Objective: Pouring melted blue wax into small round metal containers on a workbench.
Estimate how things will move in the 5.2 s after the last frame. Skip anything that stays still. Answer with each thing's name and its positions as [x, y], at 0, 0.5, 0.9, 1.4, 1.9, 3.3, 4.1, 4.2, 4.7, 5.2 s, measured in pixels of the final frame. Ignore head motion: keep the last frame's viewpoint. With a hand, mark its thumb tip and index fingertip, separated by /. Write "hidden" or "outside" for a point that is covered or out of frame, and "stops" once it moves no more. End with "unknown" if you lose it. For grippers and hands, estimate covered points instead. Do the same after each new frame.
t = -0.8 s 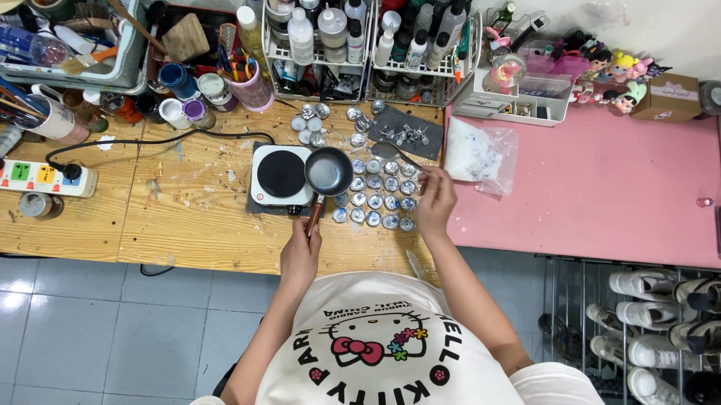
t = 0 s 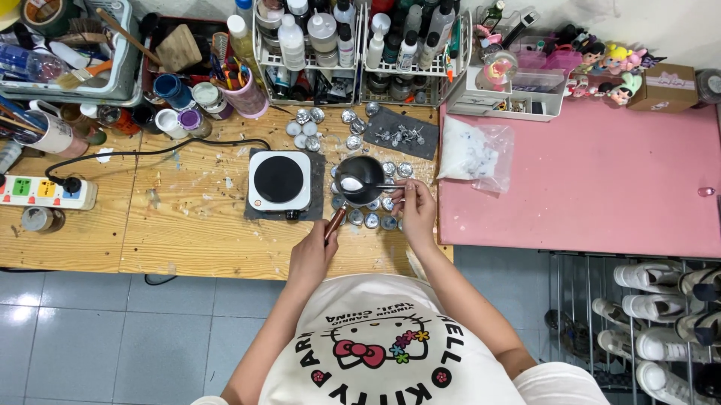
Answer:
small black saucepan with wooden handle: [358, 182] [345, 179] [344, 182] [344, 182] [344, 183] [232, 180] [217, 165] stops
dark metal spoon: [373, 186] [419, 162] [404, 170] [401, 168] [408, 168] [236, 165] stops
left hand: [337, 235]/[328, 229] [329, 232]/[323, 228] [329, 233]/[323, 231] [329, 233]/[324, 230] [330, 233]/[325, 230] [236, 238]/[238, 237] [222, 206]/[225, 208] [225, 205]/[228, 207] [224, 202]/[229, 206] [217, 211]/[219, 212]
right hand: [407, 184]/[396, 184] [450, 177]/[443, 173] [419, 195]/[411, 180] [415, 194]/[407, 180] [431, 187]/[425, 179] [322, 228]/[323, 205] [342, 247]/[342, 245] [342, 247]/[343, 246] [354, 251]/[354, 248] [406, 238]/[420, 228]

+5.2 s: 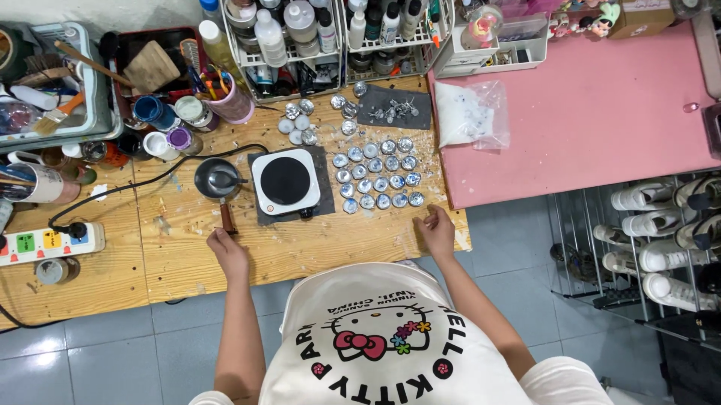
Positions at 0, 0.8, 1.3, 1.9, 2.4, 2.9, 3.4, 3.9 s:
left hand: [222, 230]/[224, 230] [265, 252]/[255, 257] [267, 250]/[260, 256] [271, 251]/[263, 256] [272, 252]/[264, 257] [284, 252]/[271, 255] [295, 250]/[285, 249] [332, 251]/[336, 251]
right hand: [415, 220]/[427, 208] [413, 209]/[422, 194] [414, 208]/[425, 192] [401, 213]/[408, 215] [401, 210]/[408, 213] [413, 213]/[421, 211] [408, 216]/[418, 211] [423, 232]/[421, 227]

